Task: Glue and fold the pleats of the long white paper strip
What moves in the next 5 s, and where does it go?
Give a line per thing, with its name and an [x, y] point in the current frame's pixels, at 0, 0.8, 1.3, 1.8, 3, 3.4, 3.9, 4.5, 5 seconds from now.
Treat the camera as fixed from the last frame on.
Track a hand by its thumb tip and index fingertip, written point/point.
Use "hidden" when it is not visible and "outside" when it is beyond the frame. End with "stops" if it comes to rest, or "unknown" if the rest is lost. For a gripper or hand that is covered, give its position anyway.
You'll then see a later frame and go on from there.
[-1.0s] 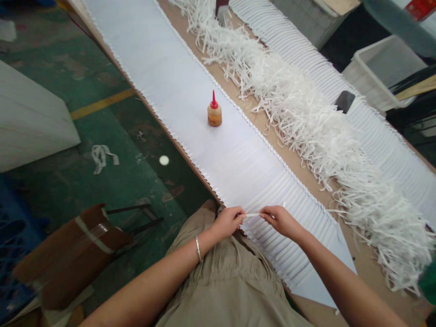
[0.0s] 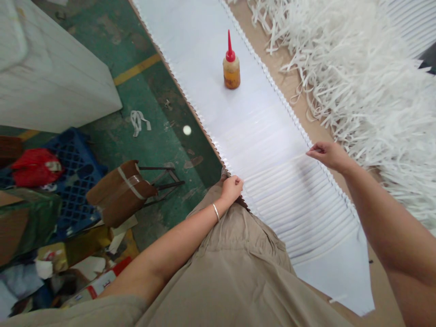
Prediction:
thin white paper strip: hidden hidden hidden hidden [322, 109] [323, 117] [284, 191] [275, 166] [274, 160]
left hand: [242, 183]/[242, 186] [241, 182]/[241, 186] [241, 181]/[240, 186] [241, 182]/[240, 186] [257, 180]/[255, 185] [263, 178]/[268, 176] [253, 190]/[252, 194] [241, 180]/[240, 184] [240, 179]/[240, 181]
right hand: [304, 153]/[311, 156] [307, 148]/[310, 149] [305, 147]/[306, 149] [303, 147]/[304, 149] [315, 109]/[320, 105] [302, 139]/[304, 139] [299, 192]/[301, 198] [308, 154]/[314, 159] [309, 143]/[313, 146]

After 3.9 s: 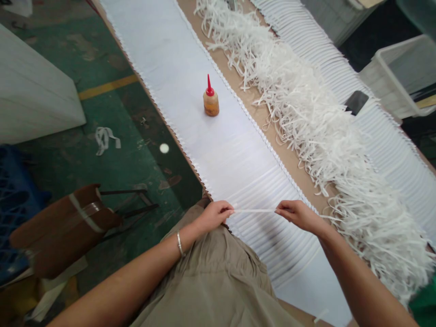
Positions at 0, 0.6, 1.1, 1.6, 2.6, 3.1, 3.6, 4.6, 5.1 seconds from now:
thin white paper strip: [262, 211] [253, 187] [252, 181] [251, 179] [249, 178] [252, 177] hidden hidden hidden
thin white paper strip: hidden hidden hidden hidden hidden [285, 153] [255, 210] [251, 177] [252, 176]
left hand: [234, 212]/[233, 216] [222, 202]/[221, 206] [221, 200]/[221, 203] [221, 200]/[220, 204] [221, 199]/[219, 204] [225, 201]/[226, 202] [247, 211]/[247, 216] [220, 196]/[220, 199] [220, 196]/[220, 199]
right hand: [275, 211]/[277, 216] [280, 175]/[286, 179] [281, 164]/[284, 167] [279, 164]/[281, 166] [278, 159]/[279, 159] [285, 161]/[286, 162] [261, 210]/[264, 214] [279, 162]/[282, 165] [279, 160]/[281, 162]

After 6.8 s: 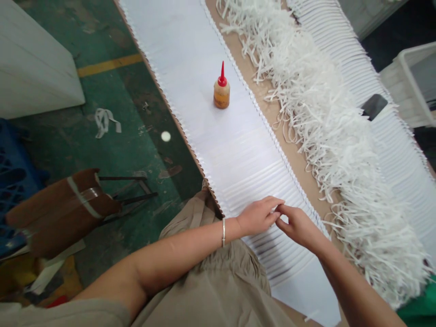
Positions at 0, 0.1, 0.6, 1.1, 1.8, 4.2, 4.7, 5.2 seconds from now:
thin white paper strip: [276, 210] [274, 213] [250, 208] [242, 211] [249, 182] hidden hidden hidden
left hand: [277, 214]/[287, 207] [272, 215]/[277, 215] [253, 210]/[255, 206] [240, 213]/[234, 216] [218, 192]/[216, 196] [207, 194]/[207, 190] unknown
right hand: [276, 217]/[276, 220] [275, 220]/[275, 224] [248, 213]/[251, 219] [250, 212]/[257, 217] [278, 174]/[284, 178] unknown

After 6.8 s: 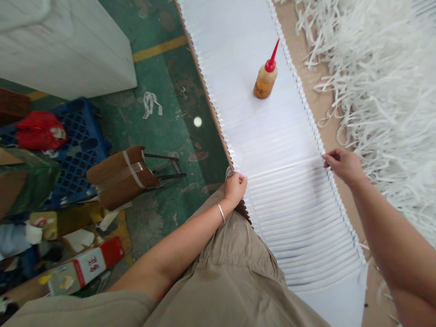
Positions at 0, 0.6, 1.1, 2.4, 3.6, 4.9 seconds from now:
thin white paper strip: hidden hidden hidden [298, 215] [282, 166] [281, 159]
right hand: [323, 157]/[326, 159] [321, 155]/[322, 158] [316, 155]/[317, 157] [292, 217]/[294, 224] [323, 160]/[325, 162] [319, 149]/[320, 150]

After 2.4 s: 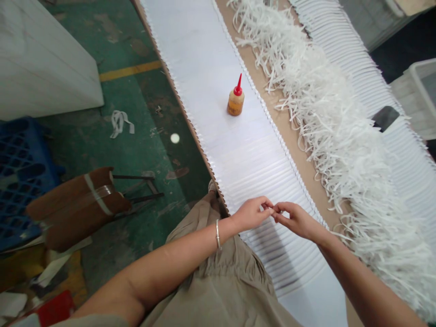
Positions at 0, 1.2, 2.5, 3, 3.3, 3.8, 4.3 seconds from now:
thin white paper strip: [274, 210] [258, 172] [257, 166] [257, 166] [257, 166] hidden hidden
thin white paper strip: hidden hidden hidden [300, 139] [302, 154] [264, 197] [252, 182]
left hand: [272, 212]/[276, 211] [226, 186]/[227, 188] [226, 184]/[225, 184] [223, 186]/[223, 184] [231, 187]/[234, 184] [254, 199]/[253, 205] [224, 189]/[222, 194]
right hand: [271, 215]/[273, 221] [291, 164]/[293, 165] [287, 155]/[288, 156] [296, 149]/[299, 147] [300, 165]/[300, 166] [274, 199]/[278, 204] [279, 178]/[285, 182]

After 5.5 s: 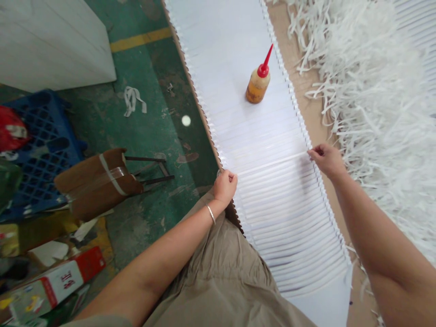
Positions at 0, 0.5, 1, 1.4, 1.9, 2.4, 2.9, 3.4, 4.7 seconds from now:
thin white paper strip: hidden hidden hidden [338, 151] [335, 145] [284, 198] [278, 207] [275, 204] [275, 204]
thin white paper strip: hidden hidden hidden hidden hidden hidden hidden [343, 163] [266, 172]
left hand: [234, 177]/[234, 181] [233, 177]/[233, 179] [230, 179]/[230, 177] [231, 189]/[230, 186] [238, 196]/[239, 193] [277, 204]/[273, 208] [243, 199]/[240, 202] [202, 177]/[199, 180] [227, 179]/[225, 182]
right hand: [309, 152]/[311, 155] [306, 151]/[307, 153] [321, 149]/[321, 147] [332, 159]/[331, 159] [327, 150]/[327, 153] [276, 204]/[275, 208] [277, 216]/[286, 226] [340, 164]/[341, 162] [304, 168]/[308, 174]

